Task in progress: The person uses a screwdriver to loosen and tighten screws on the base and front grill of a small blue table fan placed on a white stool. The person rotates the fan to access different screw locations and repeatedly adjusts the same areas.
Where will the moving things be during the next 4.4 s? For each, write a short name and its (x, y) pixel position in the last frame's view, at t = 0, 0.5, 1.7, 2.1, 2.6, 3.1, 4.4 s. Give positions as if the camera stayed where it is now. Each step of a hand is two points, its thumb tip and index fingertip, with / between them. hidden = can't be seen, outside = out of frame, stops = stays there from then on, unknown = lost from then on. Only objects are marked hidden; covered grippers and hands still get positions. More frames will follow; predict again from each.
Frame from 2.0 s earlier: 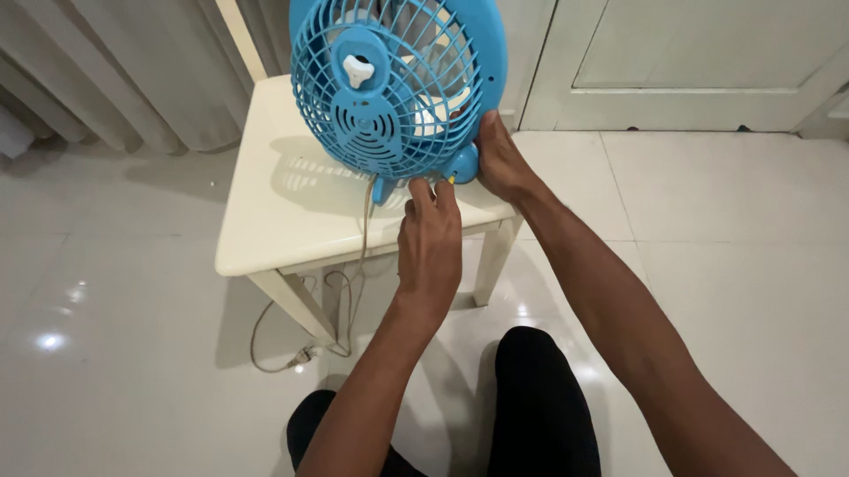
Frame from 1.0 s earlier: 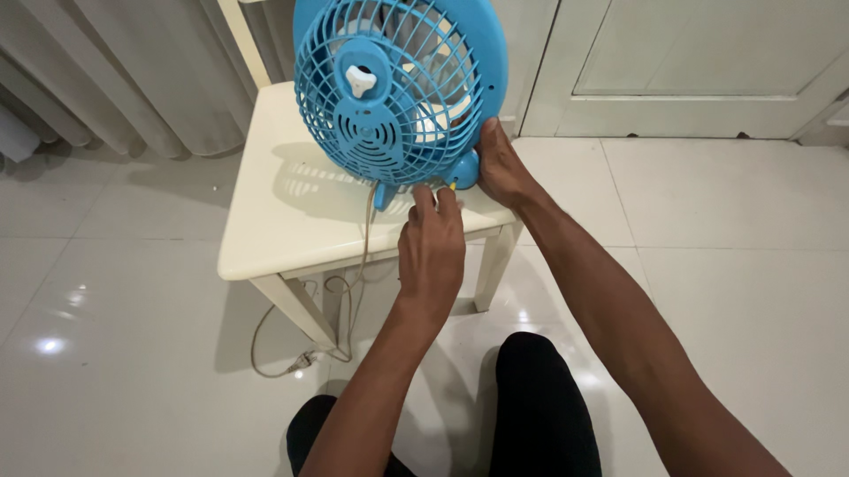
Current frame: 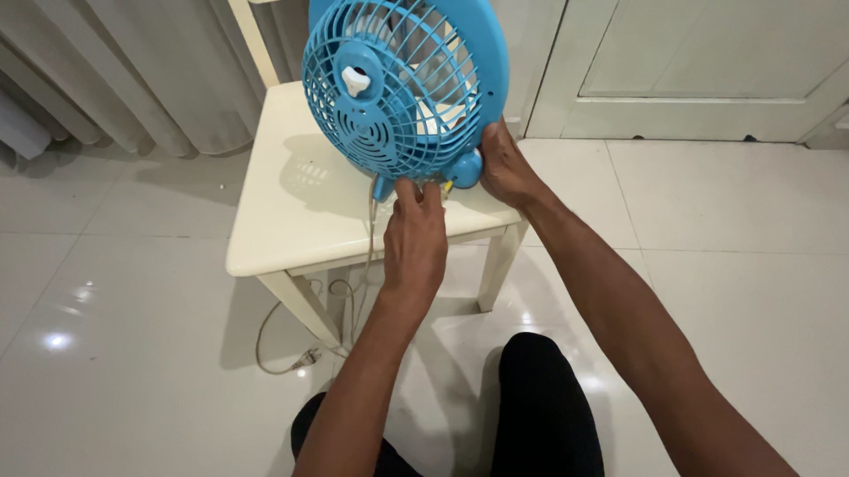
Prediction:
small blue table fan: (405, 82) (397, 81) (390, 78) (390, 81) (387, 82) (387, 82) (380, 73)
yellow-handled screwdriver: (446, 188) (432, 188) (407, 193) (407, 193) (408, 192) (407, 193) (402, 198)
round white plastic cap: hidden hidden (458, 159) (460, 158) (482, 144) hidden hidden
left hand: (443, 208)/(432, 197) (418, 208)/(418, 196) (397, 209)/(396, 191) (395, 206)/(394, 191) (396, 206)/(393, 194) (396, 207)/(392, 192) (391, 214)/(387, 197)
right hand: (492, 123)/(465, 96) (472, 134)/(464, 95) (456, 174)/(442, 155) (460, 172)/(444, 153) (489, 145)/(475, 124) (453, 103)/(455, 73) (446, 191)/(453, 149)

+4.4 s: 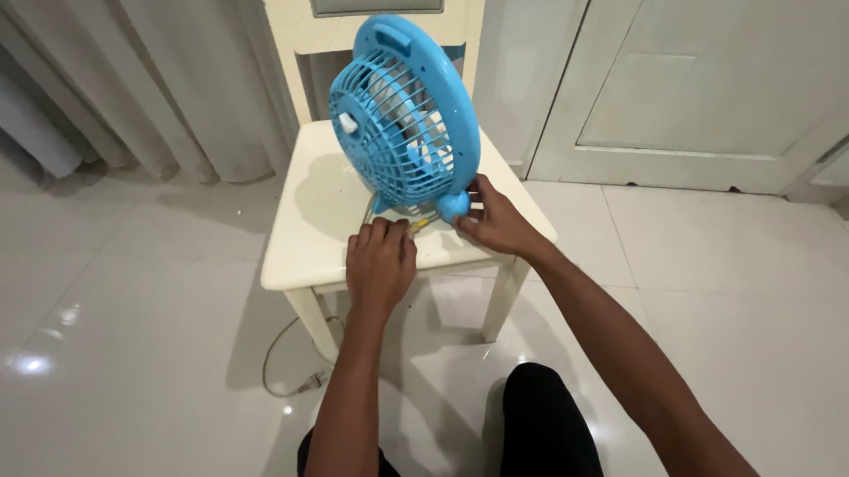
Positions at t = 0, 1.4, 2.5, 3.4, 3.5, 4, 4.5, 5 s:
small blue table fan: (407, 119) (416, 127) (415, 144) stops
yellow-handled screwdriver: (419, 225) (305, 201) (320, 181) (310, 191) (311, 201) (334, 236) (343, 228) (347, 224)
left hand: (409, 239)/(406, 224) (320, 202)/(313, 210) (352, 200)/(343, 195) (320, 205)/(316, 202) (315, 226)/(311, 212) (331, 259)/(325, 247) (335, 261)/(337, 243) (353, 240)/(337, 239)
right hand: (457, 221)/(464, 185) (466, 204)/(466, 191) (479, 195)/(470, 183) (479, 196)/(470, 183) (481, 196)/(472, 182) (473, 198)/(469, 188) stops

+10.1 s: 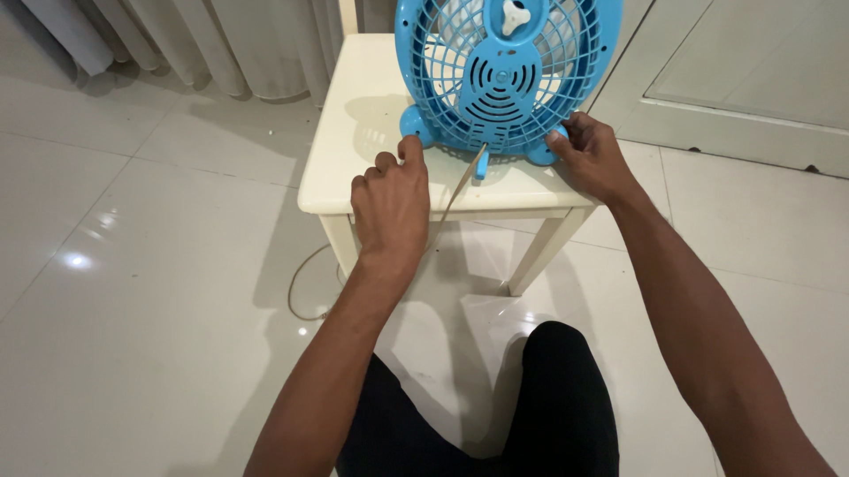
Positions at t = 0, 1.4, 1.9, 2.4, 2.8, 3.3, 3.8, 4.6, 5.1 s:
small blue table fan: (507, 56) (506, 53) (515, 38) (479, 29) (470, 20) (465, 30) (459, 30) (448, 25) (446, 26)
yellow-handled screwdriver: hidden (410, 132) (457, 112) (397, 84) (387, 104) (436, 156) (417, 142) (352, 92) (352, 96)
round white plastic cap: hidden hidden hidden hidden hidden hidden (524, 83) (516, 112) (508, 114)
left hand: (406, 171)/(400, 160) (418, 161)/(403, 160) (510, 140)/(462, 122) (462, 97)/(421, 85) (451, 110)/(402, 93) (499, 160)/(434, 135) (461, 159)/(420, 135) (399, 131)/(372, 112) (398, 133)/(373, 114)
right hand: (549, 136)/(546, 125) (545, 139)/(548, 122) (542, 141)/(555, 119) (490, 172)/(517, 130) (475, 173)/(484, 140) (546, 118)/(547, 115) (559, 112)/(557, 109) (499, 146)/(531, 91) (493, 138)/(521, 97)

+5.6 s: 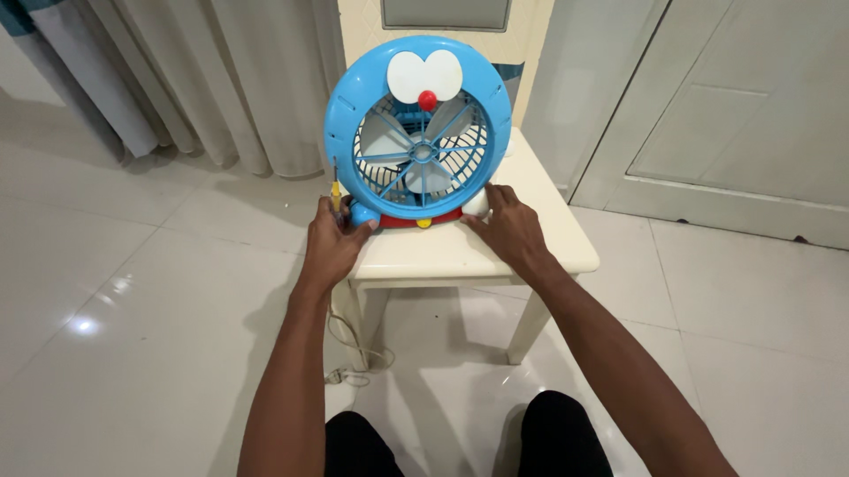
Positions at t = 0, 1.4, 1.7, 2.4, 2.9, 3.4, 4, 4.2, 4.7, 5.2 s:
small blue table fan: (419, 135) (414, 133) (417, 134) (423, 138) (422, 139) (425, 135) (428, 139) (426, 142) (428, 141) (438, 148)
yellow-handled screwdriver: (336, 192) (339, 200) (342, 200) (345, 204) (345, 205) (344, 197) (342, 201) (347, 205) (386, 221) (346, 207)
round white plastic cap: (476, 204) (492, 199) (538, 190) (519, 160) (519, 161) (523, 162) (507, 164) stops
left hand: (374, 222)/(349, 206) (389, 227)/(361, 204) (390, 228)/(362, 205) (390, 232)/(366, 214) (388, 233)/(362, 220) (388, 231)/(360, 217) (380, 230)/(359, 221) (384, 238)/(360, 222) (412, 247)/(399, 237) (363, 215)/(357, 217)
right hand: (463, 220)/(487, 182) (477, 214)/(499, 184) (522, 201)/(546, 170) (507, 170)/(531, 145) (504, 171)/(529, 146) (510, 178)/(538, 156) (492, 233)/(502, 215) (488, 238)/(496, 218) (427, 252)/(444, 204) (425, 241)/(455, 206)

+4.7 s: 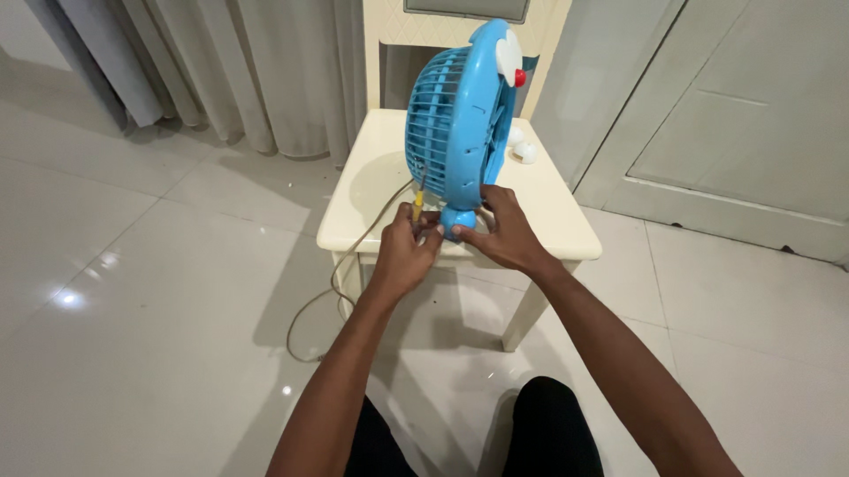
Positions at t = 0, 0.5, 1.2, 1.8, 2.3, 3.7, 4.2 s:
small blue table fan: (464, 126) (470, 134) (497, 121) (497, 119) (502, 125) (496, 133) (494, 138)
yellow-handled screwdriver: (418, 200) (380, 183) (379, 183) (379, 185) (377, 186) (385, 169) (383, 172)
left hand: (441, 226)/(428, 216) (397, 192)/(389, 194) (398, 194)/(387, 201) (393, 194)/(389, 201) (384, 197)/(391, 202) (416, 196)/(401, 187) (412, 194)/(399, 188)
right hand: (454, 232)/(472, 189) (451, 222)/(479, 192) (512, 210)/(521, 176) (543, 175)/(540, 154) (572, 171)/(538, 167) (537, 178)/(530, 165) (540, 181)/(534, 168)

